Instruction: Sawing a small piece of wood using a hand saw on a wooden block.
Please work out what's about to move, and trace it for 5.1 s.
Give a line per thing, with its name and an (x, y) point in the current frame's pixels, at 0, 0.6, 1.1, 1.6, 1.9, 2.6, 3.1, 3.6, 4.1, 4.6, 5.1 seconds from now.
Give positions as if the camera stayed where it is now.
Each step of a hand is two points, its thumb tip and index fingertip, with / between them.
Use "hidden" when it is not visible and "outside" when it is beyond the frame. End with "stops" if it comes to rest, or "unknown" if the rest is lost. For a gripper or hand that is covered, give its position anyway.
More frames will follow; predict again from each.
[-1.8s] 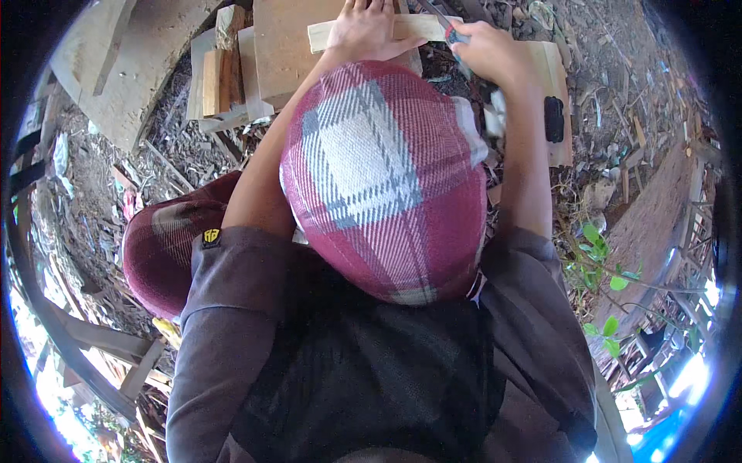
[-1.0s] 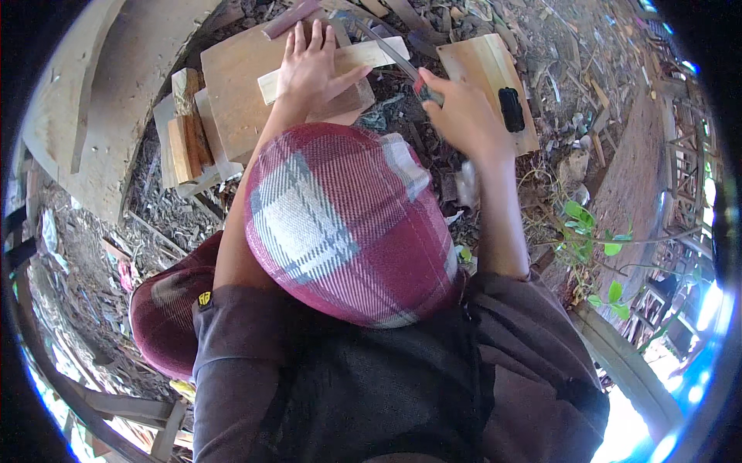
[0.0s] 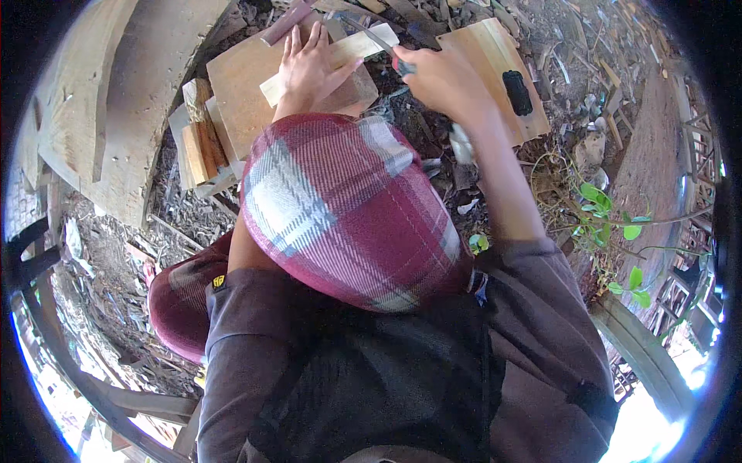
small hand saw with red and grey handle: (384, 46) (399, 63) (412, 68) (415, 65) (414, 66) (408, 64) (406, 82) (380, 50) (391, 59) (392, 62) (397, 72)
left hand: (358, 63)/(321, 27) (353, 60)/(312, 23) (353, 63)/(331, 33) (357, 64)/(343, 40) (360, 64)/(351, 39) (359, 57)/(339, 37) stops
right hand: (413, 80)/(397, 53) (433, 110)/(422, 74) (444, 115)/(450, 76) (428, 110)/(448, 80) (432, 113)/(450, 84) (427, 115)/(439, 90) (432, 132)/(438, 105) (398, 94)/(409, 72) (410, 107)/(418, 93) (410, 110)/(419, 92) (421, 127)/(428, 108)

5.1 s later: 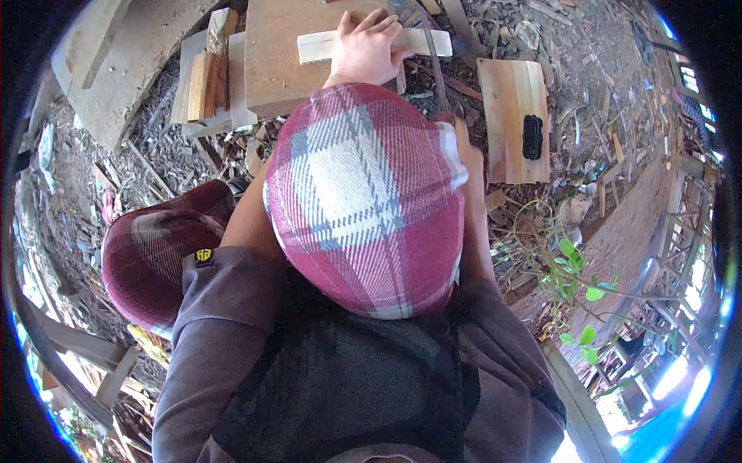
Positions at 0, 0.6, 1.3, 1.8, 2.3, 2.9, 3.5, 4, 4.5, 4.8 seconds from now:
small hand saw with red and grey handle: (438, 79) (431, 61) (429, 53) (429, 48) (427, 44) (430, 60) (432, 76) (432, 73) (430, 70) (433, 56)
right hand: (440, 139)/(452, 124) (423, 110)/(439, 94) (429, 94)/(444, 86) (428, 88)/(443, 83) (426, 81)/(441, 77) (428, 109)/(442, 98) (429, 133)/(443, 125) (430, 124)/(444, 115) (427, 118)/(439, 108) (434, 96)/(443, 89)

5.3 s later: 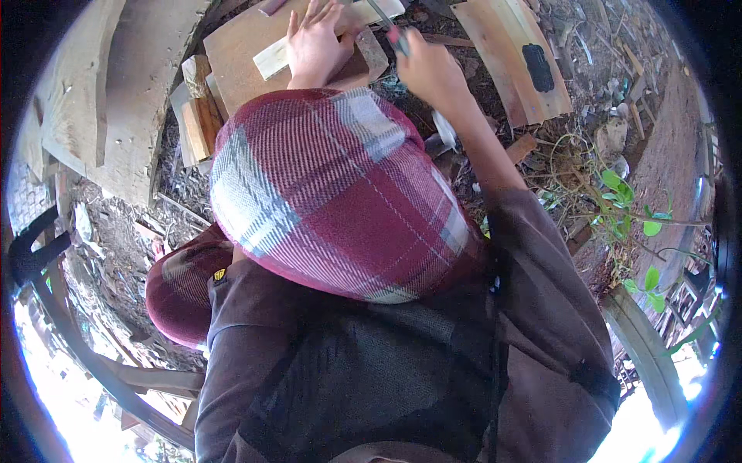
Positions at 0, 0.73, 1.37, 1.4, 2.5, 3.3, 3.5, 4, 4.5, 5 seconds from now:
small hand saw with red and grey handle: (384, 17) (401, 44) (411, 58) (408, 52) (414, 40) (409, 43) (388, 21) (395, 28) (403, 35) (411, 45)
right hand: (402, 58)/(408, 43) (416, 85)/(426, 72) (423, 103)/(431, 87) (425, 106)/(434, 89) (431, 89)/(445, 77) (439, 109)/(447, 96) (411, 64)/(420, 53) (418, 76)/(429, 65) (427, 91)/(438, 78) (440, 112)/(448, 101)

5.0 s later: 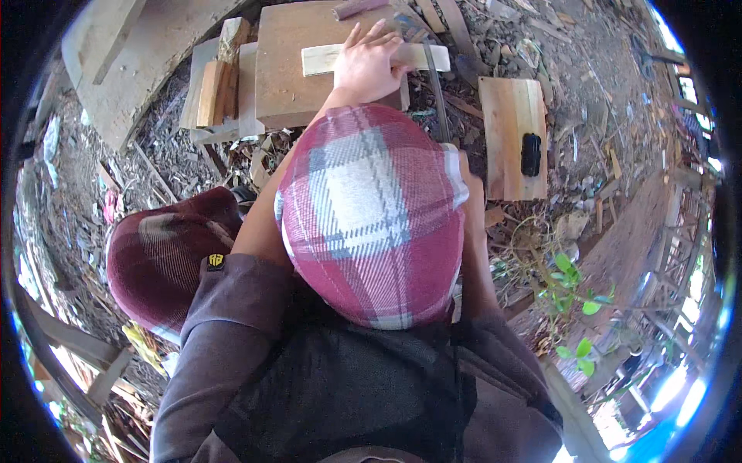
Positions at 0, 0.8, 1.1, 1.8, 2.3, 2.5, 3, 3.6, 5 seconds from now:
small hand saw with red and grey handle: (439, 102) (419, 65) (425, 80) (415, 61) (419, 65) (429, 108) (426, 101) (447, 100) (434, 97)
left hand: (405, 66)/(400, 38) (387, 66)/(387, 42) (395, 65)/(393, 40) (387, 64)/(386, 38) (390, 66)/(390, 42) (396, 68)/(393, 43) (398, 66)/(393, 40) (395, 61)/(387, 32) (390, 62)/(387, 36)
right hand: (440, 169)/(450, 162) (422, 113)/(428, 100) (426, 134)/(436, 123) (416, 111)/(429, 102) (417, 111)/(430, 101) (428, 161)/(440, 149) (422, 153)/(435, 142) (441, 152)/(461, 143) (428, 153)/(446, 143)

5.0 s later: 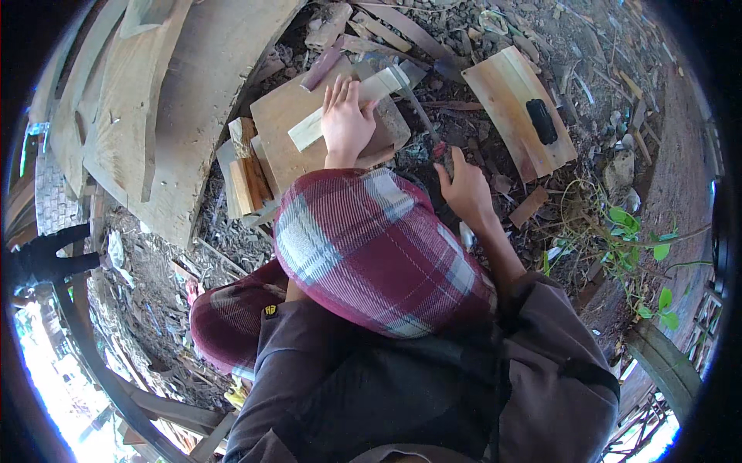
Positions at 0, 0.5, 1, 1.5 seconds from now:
small hand saw with red and grey handle: (422, 115) (411, 115) (401, 108) (400, 104)
right hand: (439, 168)/(453, 151) (432, 161)/(445, 143) (418, 144)/(428, 133) (414, 138)/(425, 119)

